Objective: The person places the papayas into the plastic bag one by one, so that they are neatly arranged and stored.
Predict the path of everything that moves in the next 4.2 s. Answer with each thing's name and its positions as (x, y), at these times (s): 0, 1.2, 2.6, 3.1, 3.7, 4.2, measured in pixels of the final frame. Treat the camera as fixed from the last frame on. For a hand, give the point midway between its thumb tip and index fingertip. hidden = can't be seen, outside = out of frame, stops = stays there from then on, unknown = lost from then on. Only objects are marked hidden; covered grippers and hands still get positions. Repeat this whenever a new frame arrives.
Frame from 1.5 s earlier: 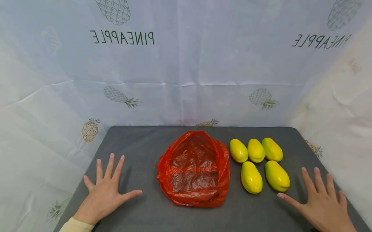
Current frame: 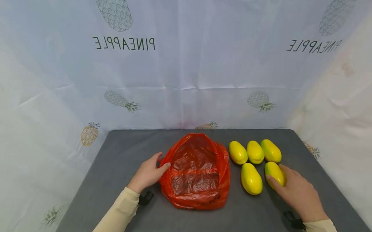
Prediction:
yellow papaya: (275, 175) (273, 168) (189, 151) (184, 152) stops
right hand: (277, 171) (275, 167) (189, 151) (182, 152) stops

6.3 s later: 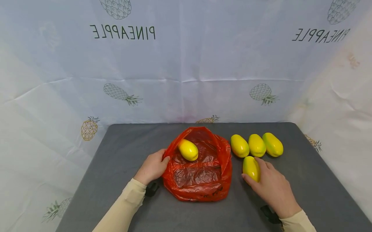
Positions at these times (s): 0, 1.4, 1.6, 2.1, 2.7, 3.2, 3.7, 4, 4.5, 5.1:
yellow papaya: (251, 170) (251, 168) (250, 163) (237, 149) (200, 149) (180, 161) (177, 165) (175, 167) stops
right hand: (252, 170) (251, 168) (250, 164) (237, 150) (199, 149) (178, 162) (174, 167) (173, 169) (174, 171) (175, 172)

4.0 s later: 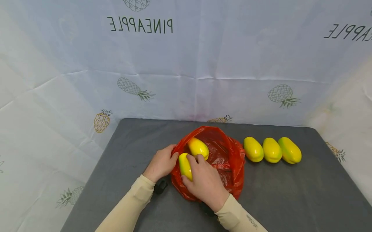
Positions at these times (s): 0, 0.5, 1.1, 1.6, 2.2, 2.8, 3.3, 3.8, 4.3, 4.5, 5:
right hand: (184, 169) (184, 171) (185, 172) (212, 152) (279, 139) (296, 142) (297, 144) (295, 145) stops

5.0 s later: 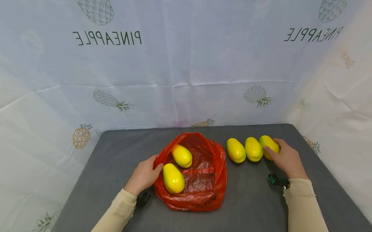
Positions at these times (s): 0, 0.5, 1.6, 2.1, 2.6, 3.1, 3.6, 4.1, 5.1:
yellow papaya: (269, 146) (272, 145) (247, 137) (213, 140) (195, 148) (189, 147) (187, 147) (187, 147) (194, 150)
right hand: (273, 144) (276, 141) (248, 135) (213, 139) (195, 148) (190, 148) (188, 147) (189, 150) (226, 140)

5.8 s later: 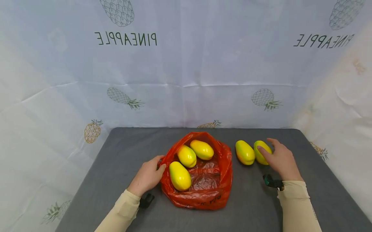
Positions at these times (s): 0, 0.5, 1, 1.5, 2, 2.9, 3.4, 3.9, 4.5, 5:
yellow papaya: (262, 152) (262, 152) (263, 152) (268, 148) (256, 142) (221, 154) (206, 168) (204, 177) (203, 184) (203, 184)
right hand: (266, 144) (265, 147) (265, 148) (271, 144) (254, 140) (218, 154) (203, 169) (201, 182) (201, 187) (201, 187)

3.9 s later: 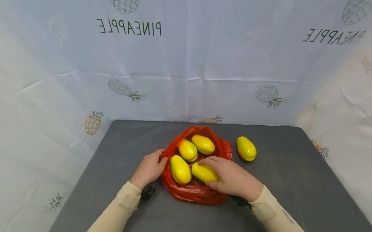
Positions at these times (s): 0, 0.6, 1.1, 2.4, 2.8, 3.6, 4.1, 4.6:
right hand: (202, 177) (202, 182) (201, 182) (243, 140) stops

